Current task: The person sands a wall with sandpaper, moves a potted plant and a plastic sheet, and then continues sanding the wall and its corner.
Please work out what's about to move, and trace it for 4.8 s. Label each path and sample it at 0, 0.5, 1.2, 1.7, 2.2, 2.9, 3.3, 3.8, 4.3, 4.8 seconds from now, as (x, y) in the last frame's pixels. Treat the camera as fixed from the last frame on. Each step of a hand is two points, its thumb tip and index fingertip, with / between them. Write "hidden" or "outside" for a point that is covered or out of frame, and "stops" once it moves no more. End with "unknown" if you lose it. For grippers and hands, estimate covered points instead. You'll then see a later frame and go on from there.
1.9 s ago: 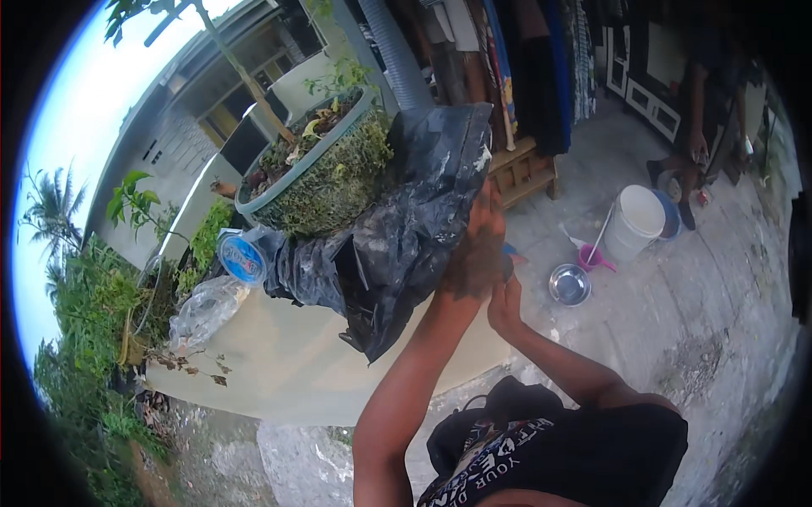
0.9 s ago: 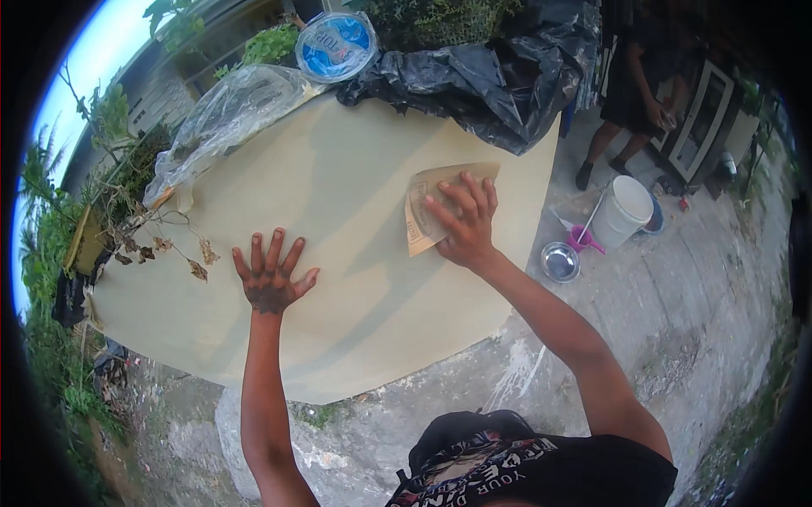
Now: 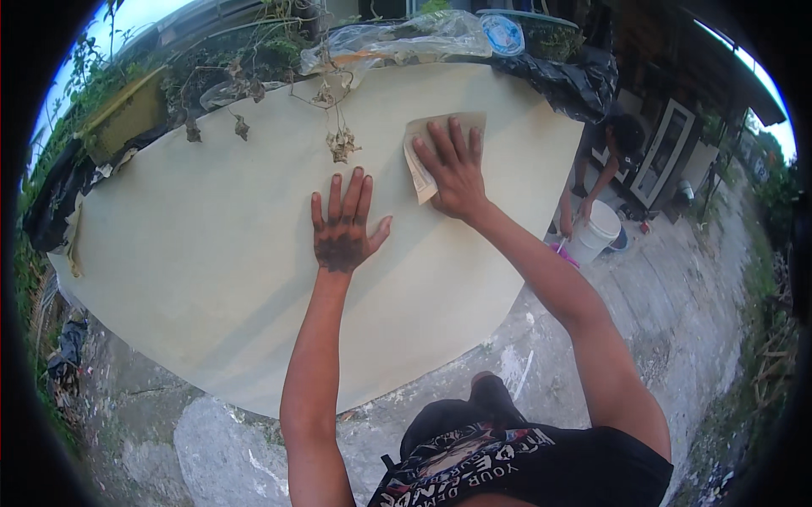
folded sheet of sandpaper: (440, 151) (428, 180) (429, 177) (454, 207) (420, 114) (493, 144) (490, 147) (448, 131) (415, 177) (386, 226)
left hand: (386, 219)/(375, 180) (383, 221)/(364, 184) (384, 225)/(367, 189) (365, 231)/(351, 190) (309, 235)/(280, 206) (308, 234)/(277, 205) (308, 236)/(278, 206) (308, 235)/(278, 206) (303, 237)/(271, 208) (304, 236)/(272, 208)
right hand: (431, 172)/(418, 135) (427, 197)/(402, 173) (433, 197)/(405, 182) (466, 214)/(438, 198) (395, 155)/(371, 126) (469, 179)/(459, 144) (470, 178)/(465, 141) (442, 156)/(441, 119) (421, 197)/(399, 175) (399, 242)/(363, 235)

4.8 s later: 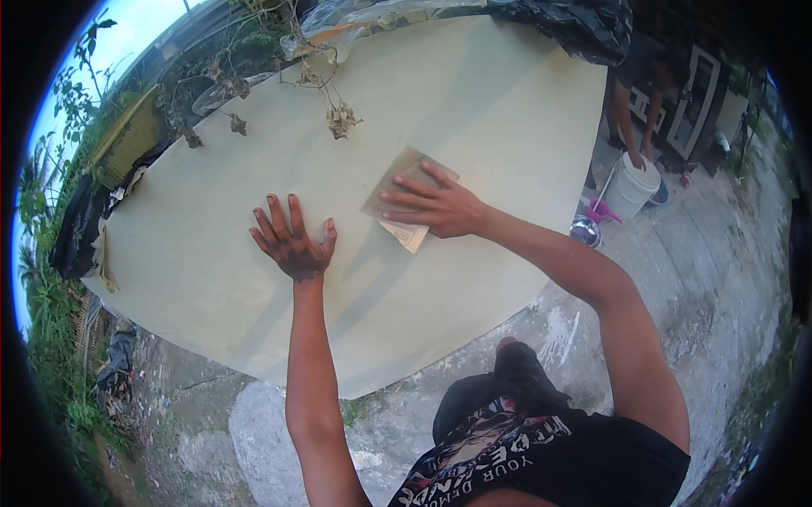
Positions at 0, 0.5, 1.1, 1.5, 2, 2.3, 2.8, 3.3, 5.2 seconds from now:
folded sheet of sandpaper: (410, 196) (462, 158) (459, 136) (456, 88) (484, 72) (471, 118) (504, 150) (503, 152) (472, 149)
right hand: (426, 210)/(386, 208) (466, 174)/(439, 155) (469, 162)/(442, 144) (451, 130)/(421, 106) (465, 115)/(443, 83) (481, 146)/(448, 131) (487, 168)/(482, 144) (482, 170)/(481, 146) (460, 171)/(445, 151)

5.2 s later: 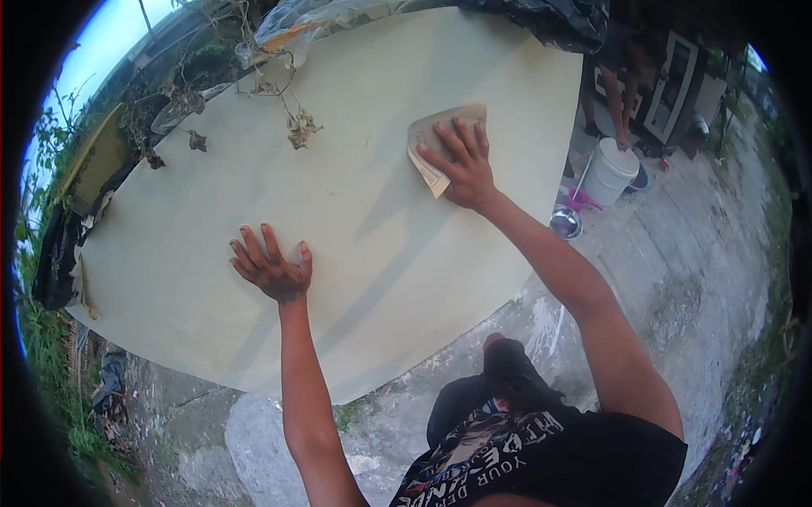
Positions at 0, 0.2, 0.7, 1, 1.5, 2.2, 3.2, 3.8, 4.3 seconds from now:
folded sheet of sandpaper: (444, 144) (466, 111) (466, 83) (444, 128) (430, 148) (488, 58) (575, 80) (554, 105) (565, 143)
left hand: (298, 243)/(263, 226) (301, 240)/(265, 221) (300, 237)/(264, 219) (300, 240)/(265, 222) (302, 243)/(268, 226) (313, 263)/(283, 246) (432, 159)/(425, 117) (438, 154)/(410, 124) (473, 184)/(435, 181)
right hand: (434, 168)/(416, 148) (443, 143)/(430, 117) (437, 126)/(428, 87) (432, 152)/(408, 132) (433, 163)/(410, 145) (455, 100)/(456, 61) (565, 81)/(569, 69) (558, 109)/(542, 124) (567, 142)/(545, 154)

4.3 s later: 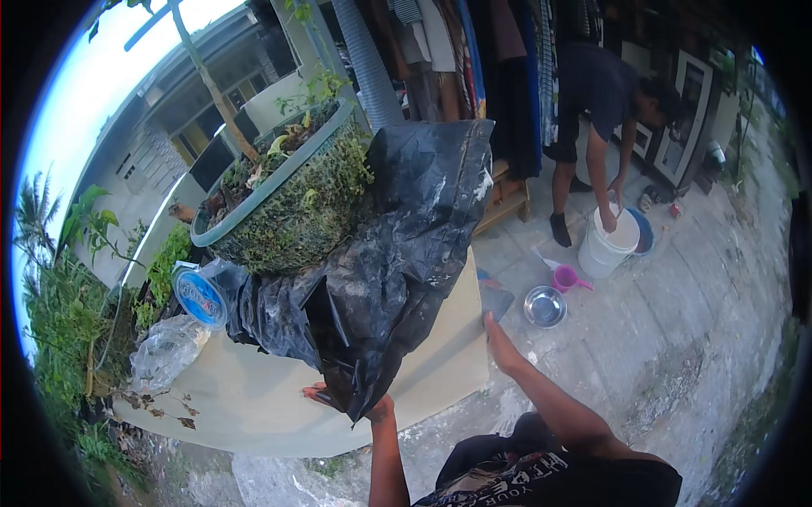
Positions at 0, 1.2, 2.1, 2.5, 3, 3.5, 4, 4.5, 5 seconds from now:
folded sheet of sandpaper: (495, 303) (458, 245) (450, 244) (423, 229) (390, 242) (381, 252) (377, 248) hidden hidden
left hand: (361, 378)/(322, 380) (466, 237)/(441, 215) (475, 247)/(465, 229) (457, 240)/(445, 240) (450, 238)/(439, 250) (451, 239)/(441, 249) (451, 243)/(437, 253) (471, 245)/(455, 248) (485, 251)/(474, 241)
right hand: (491, 311)/(471, 312) (458, 255)/(437, 259) (450, 241)/(438, 250) (433, 228)/(414, 254) (415, 240)/(401, 270) (405, 250)/(392, 278) (393, 239)/(383, 271) (399, 247)/(398, 283) (410, 269)/(397, 289)

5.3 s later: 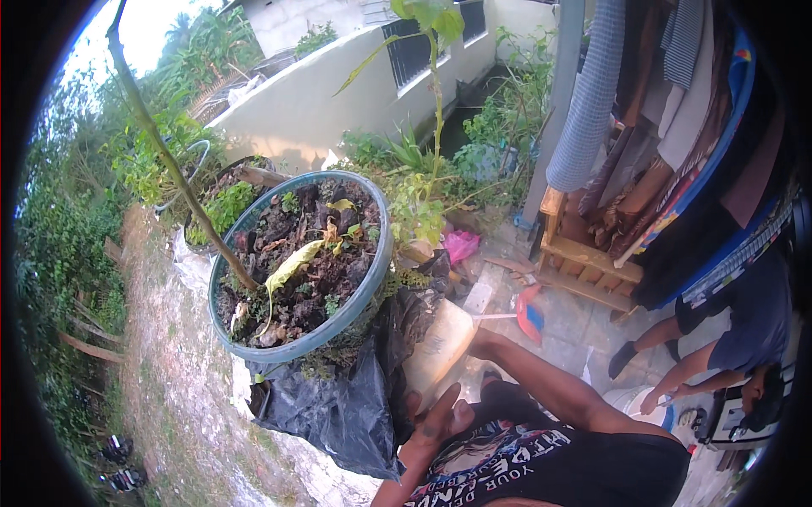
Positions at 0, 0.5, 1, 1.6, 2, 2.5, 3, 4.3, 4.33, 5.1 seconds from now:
left hand: (464, 399)/(454, 388) (443, 397)/(414, 407) (460, 344)/(450, 332) (461, 341)/(450, 333) (457, 343)/(458, 332) (456, 339)/(462, 331) (460, 338)/(460, 332) (469, 340)/(465, 334) (471, 341)/(465, 335) (487, 367)/(479, 348)
right hand: (435, 327)/(420, 323) (433, 325)/(415, 333) (432, 325)/(413, 320) (420, 317)/(401, 317) (418, 318)/(402, 324) (422, 314)/(403, 324) (423, 314)/(403, 322) (409, 304)/(383, 304) (410, 306)/(387, 308) (452, 300)/(433, 299)

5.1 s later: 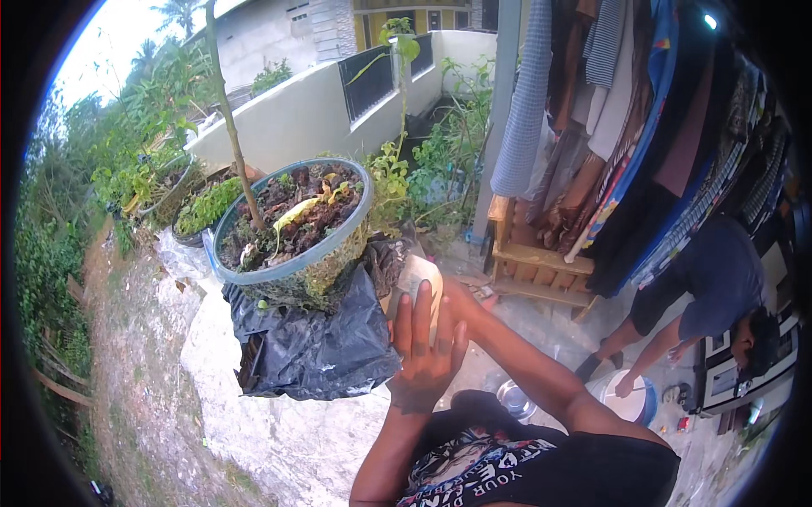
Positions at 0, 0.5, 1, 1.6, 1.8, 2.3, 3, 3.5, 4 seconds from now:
folded sheet of sandpaper: hidden (446, 291) (446, 319) (446, 349) (446, 358) (434, 374) (458, 371) (428, 377) (439, 320)
left hand: (458, 324)/(449, 302) (452, 315)/(442, 301) (467, 346)/(466, 319) (465, 371)/(477, 353) (414, 390)/(410, 370) (352, 333)/(337, 312) (351, 348)/(335, 328) (400, 364)/(383, 342) (411, 354)/(392, 348)
right hand: (418, 282)/(401, 286) (445, 306)/(427, 314) (487, 336)/(473, 306) (458, 342)/(483, 329) (429, 367)/(434, 349) (424, 376)/(439, 352) (435, 378)/(441, 365) (421, 388)/(430, 369) (434, 345)/(434, 324)

